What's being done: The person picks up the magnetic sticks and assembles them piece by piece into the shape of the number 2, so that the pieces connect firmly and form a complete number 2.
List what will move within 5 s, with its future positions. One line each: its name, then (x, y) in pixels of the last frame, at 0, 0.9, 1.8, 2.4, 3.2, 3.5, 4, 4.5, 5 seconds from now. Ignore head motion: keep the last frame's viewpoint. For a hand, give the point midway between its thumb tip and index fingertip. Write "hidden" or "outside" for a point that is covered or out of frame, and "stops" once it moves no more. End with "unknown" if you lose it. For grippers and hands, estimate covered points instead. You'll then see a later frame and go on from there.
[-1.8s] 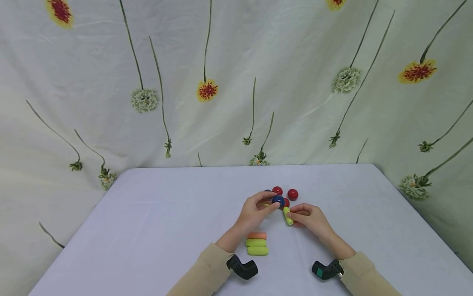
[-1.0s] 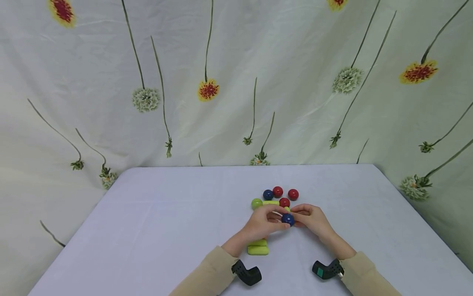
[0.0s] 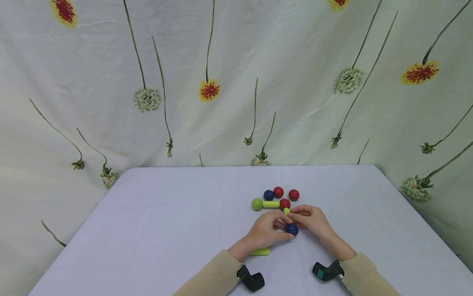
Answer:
salmon pink magnetic stick: (258, 235) (258, 235) (258, 235) (258, 235) (258, 235) (258, 235) (260, 232) (265, 228) (270, 227)
left hand: (283, 229) (283, 230) (275, 219) (258, 210) (245, 228) (246, 231) (250, 228) (254, 225) (260, 226)

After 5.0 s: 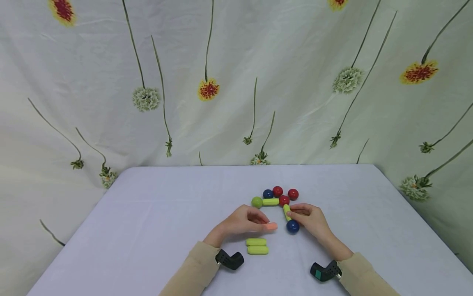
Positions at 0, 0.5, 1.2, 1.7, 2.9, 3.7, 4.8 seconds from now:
right hand: (279, 210) (279, 210) (278, 210) (278, 209) (278, 210) (281, 214) (283, 224)

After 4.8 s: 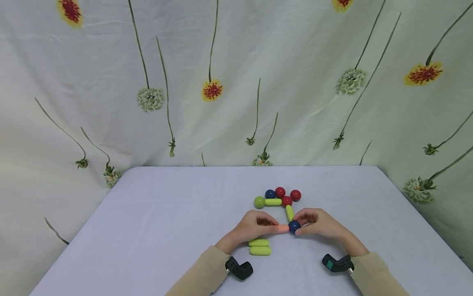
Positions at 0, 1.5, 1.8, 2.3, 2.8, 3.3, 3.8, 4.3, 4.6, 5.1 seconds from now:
left hand: (268, 225) (254, 195) (256, 190) (260, 186) (263, 187) (264, 190) (264, 190) (262, 188) stops

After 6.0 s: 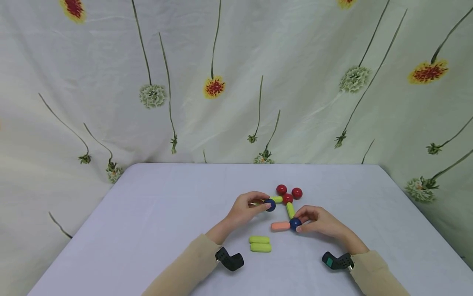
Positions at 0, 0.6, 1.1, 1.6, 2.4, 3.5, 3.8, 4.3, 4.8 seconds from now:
dark blue magnetic ball: (270, 206) (266, 213) (263, 218) (262, 220) (263, 224) stops
left hand: (260, 201) (256, 210) (255, 213) (253, 217) (256, 222) stops

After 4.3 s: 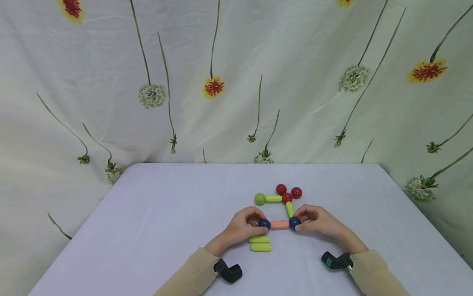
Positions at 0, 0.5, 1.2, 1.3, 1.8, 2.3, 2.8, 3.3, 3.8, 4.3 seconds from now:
right hand: (285, 222) (286, 222) (285, 219) (285, 218) (278, 213) (266, 221) (258, 231) (254, 238) (254, 241) (253, 244)

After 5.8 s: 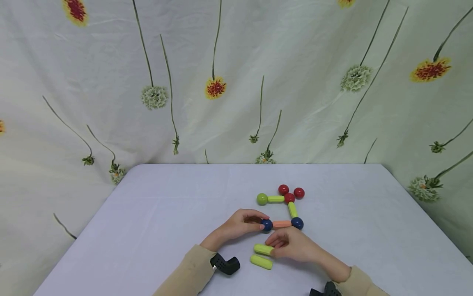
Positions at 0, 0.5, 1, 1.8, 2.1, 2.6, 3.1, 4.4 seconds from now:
lime green magnetic stick: (265, 250) (267, 246) (270, 245) (269, 246) (269, 245) (269, 243) stops

